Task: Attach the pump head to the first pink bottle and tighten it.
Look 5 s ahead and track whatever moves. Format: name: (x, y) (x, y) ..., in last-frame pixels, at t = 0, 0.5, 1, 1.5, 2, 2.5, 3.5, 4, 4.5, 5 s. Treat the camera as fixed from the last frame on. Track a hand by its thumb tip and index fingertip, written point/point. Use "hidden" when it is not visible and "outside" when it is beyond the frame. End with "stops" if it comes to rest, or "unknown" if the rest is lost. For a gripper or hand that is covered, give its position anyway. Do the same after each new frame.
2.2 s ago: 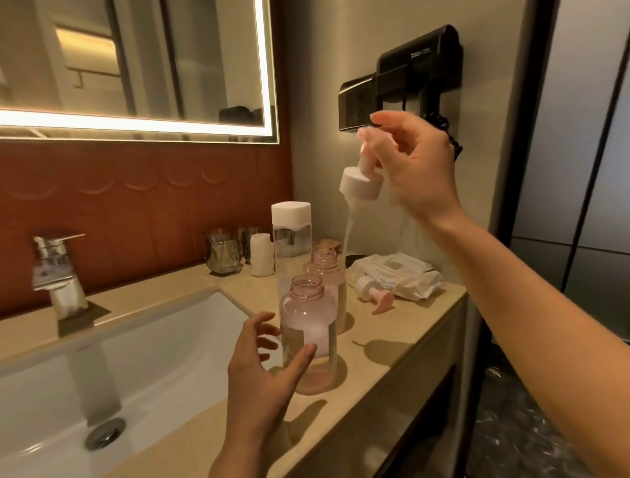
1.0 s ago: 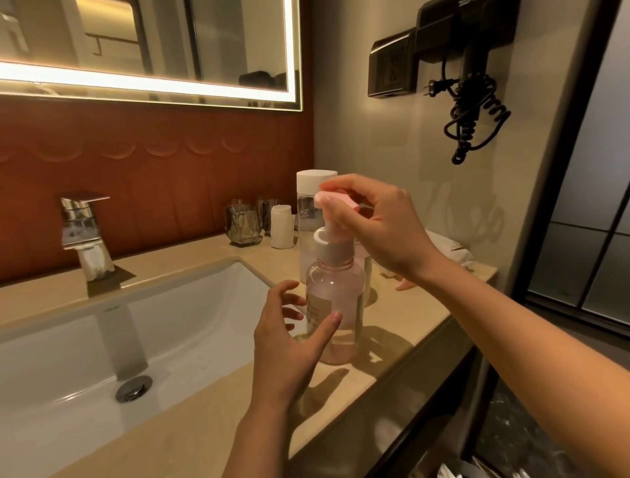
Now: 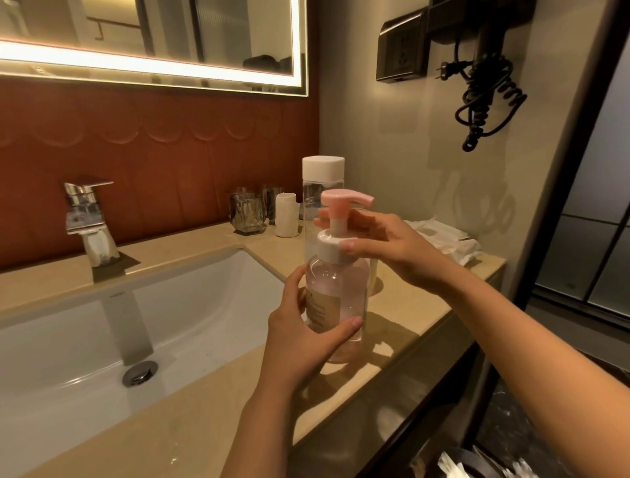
left hand: (368, 319)/(314, 258) (361, 320)/(309, 257) (363, 319)/(313, 258) (360, 319)/(312, 259) (365, 318)/(314, 261) (363, 320)/(315, 261) (365, 318)/(316, 261) (365, 319)/(323, 262) (362, 323)/(327, 267) (339, 313)/(306, 264)
right hand: (329, 245)/(318, 217) (303, 239)/(317, 209) (312, 248)/(320, 224) (314, 247)/(318, 225) (331, 241)/(313, 226) (311, 233)/(315, 216) (328, 249)/(325, 226) (325, 245)/(317, 225) (319, 264)/(334, 222) (317, 298)/(344, 261)

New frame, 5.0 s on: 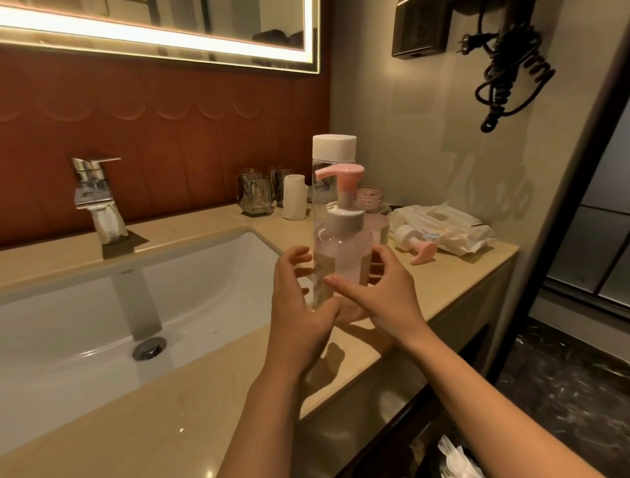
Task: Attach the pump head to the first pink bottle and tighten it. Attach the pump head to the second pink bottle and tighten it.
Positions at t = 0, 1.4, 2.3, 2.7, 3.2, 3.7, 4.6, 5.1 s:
clear pink bottle: (343, 270) (348, 257) hidden hidden (349, 230) (366, 234) stops
pink and white pump head: (345, 196) (350, 188) (347, 186) (347, 186) (347, 184) (371, 167) stops
clear pink bottle: (375, 232) (394, 248) (351, 284) (347, 280) (329, 284) (331, 281) stops
pink and white pump head: (415, 243) (415, 243) (415, 243) (415, 243) (415, 243) (415, 243) (433, 235) (443, 166)
left hand: (347, 294)/(314, 244) (350, 299)/(359, 268) (336, 281)/(327, 252) (340, 281)/(326, 241) (314, 284)/(316, 241) (319, 285)/(315, 238) stops
right hand: (325, 278)/(353, 242) (377, 254)/(402, 215) (331, 299)/(358, 238) (325, 296)/(354, 236) (312, 305)/(325, 245) (334, 306)/(335, 254) (432, 233)/(442, 217) (463, 127)/(456, 112)

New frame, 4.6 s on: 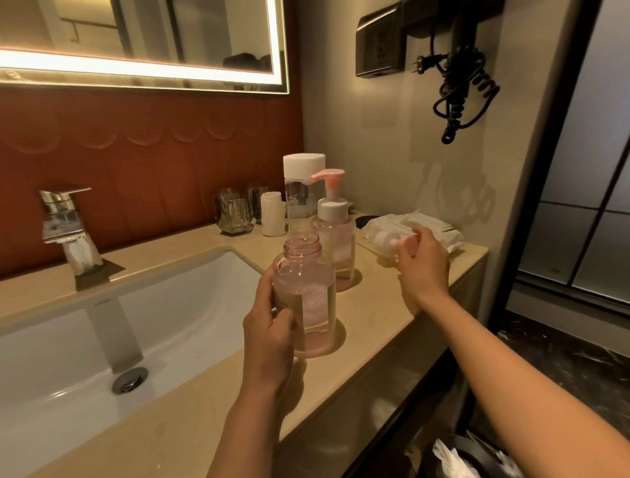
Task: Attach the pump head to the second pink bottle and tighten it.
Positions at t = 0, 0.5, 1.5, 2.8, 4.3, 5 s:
pink and white pump head: (404, 244) (400, 183) (325, 149) (301, 222) stops
right hand: (403, 242)/(412, 226) (414, 146)/(408, 133) (337, 105)/(328, 91) (298, 202)/(290, 185) (259, 238)/(291, 211) (268, 239)/(289, 213)

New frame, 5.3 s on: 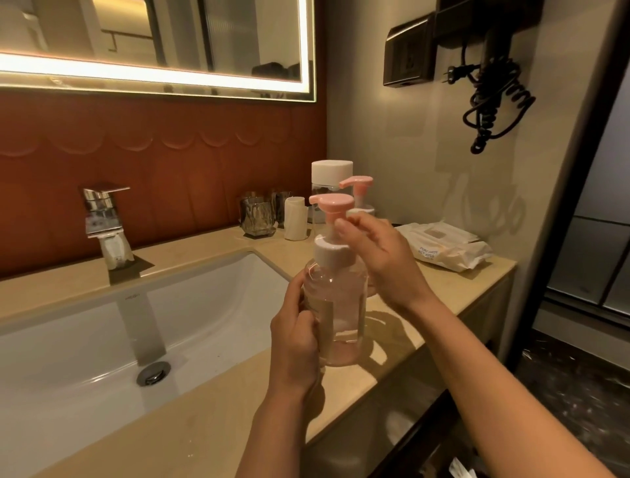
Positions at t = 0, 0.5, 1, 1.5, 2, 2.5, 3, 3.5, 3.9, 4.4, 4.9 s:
right hand: (329, 217)/(323, 224) (300, 246)/(338, 225) (321, 239)/(326, 234) (329, 242)/(317, 229) (325, 224)/(320, 220) (343, 237)/(324, 226) (316, 242)/(325, 232) (310, 228)/(307, 222) (315, 243)/(318, 226) (319, 233)/(311, 222) (306, 248)/(322, 218)

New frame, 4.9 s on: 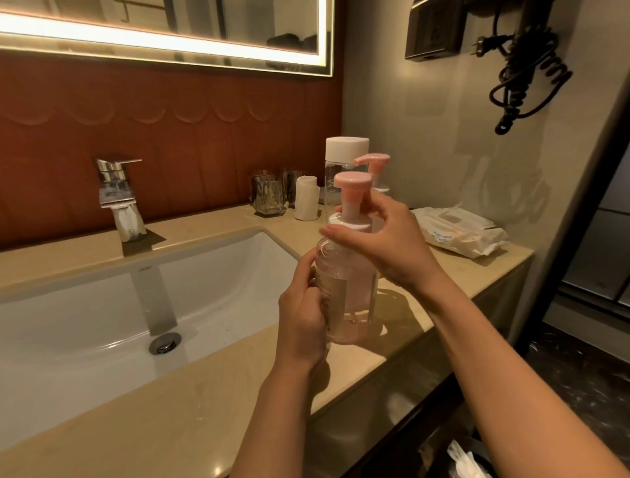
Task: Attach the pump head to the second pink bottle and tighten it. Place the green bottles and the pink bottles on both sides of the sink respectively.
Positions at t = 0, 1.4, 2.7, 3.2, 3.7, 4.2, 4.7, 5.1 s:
clear pink bottle: hidden hidden (378, 234) (383, 234) (393, 233) (380, 231) hidden hidden
pink and white pump head: (377, 176) (377, 176) (377, 176) (393, 176) (399, 174) (379, 183) hidden hidden
clear pink bottle: (348, 288) (349, 288) (349, 283) (358, 257) (365, 248) (341, 241) hidden hidden
pink and white pump head: (350, 207) (352, 208) (352, 206) (359, 191) (363, 184) (342, 192) hidden hidden
left hand: (323, 278)/(333, 245) (387, 299)/(334, 239) (378, 296)/(310, 222) (376, 274)/(328, 221) (376, 263)/(329, 215) (235, 323)/(217, 303) outside unknown
right hand: (317, 224)/(335, 195) (348, 236)/(328, 211) (355, 225)/(400, 183) (366, 217)/(392, 194) (377, 221)/(411, 187) (242, 261)/(223, 259) outside outside

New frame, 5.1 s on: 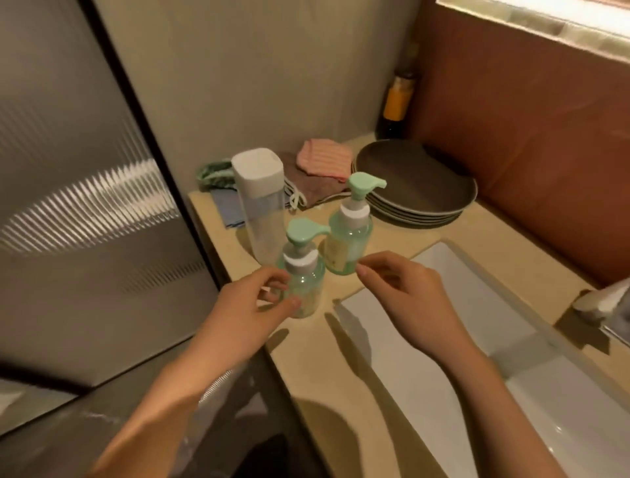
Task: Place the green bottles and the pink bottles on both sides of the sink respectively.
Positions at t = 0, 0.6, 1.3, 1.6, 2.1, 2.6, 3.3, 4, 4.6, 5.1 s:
green pump bottle: (301, 276) (322, 279) (471, 242) (524, 224) (516, 224) stops
green pump bottle: (349, 231) (360, 231) (524, 249) (564, 255) (565, 245) stops
tall clear bottle with white cap: (263, 207) (263, 207) (263, 207) (263, 207) (263, 207) (263, 207) (263, 207) (395, 216) (382, 221) (382, 221)
left hand: (302, 299)/(297, 277) (328, 266)/(328, 238) (497, 232)/(492, 207) (548, 214)/(539, 191) (514, 250)/(497, 198) (366, 302)/(370, 287) (277, 252)/(261, 207) (390, 221)/(379, 196) (375, 268)/(369, 227) outside
right hand: (356, 263)/(353, 257) (337, 220)/(355, 203) (508, 226)/(530, 221) (558, 229)/(585, 231) (527, 238)/(600, 226) (380, 265)/(410, 249) (259, 292)/(255, 258) (344, 251)/(360, 222) (390, 306)/(407, 286) outside

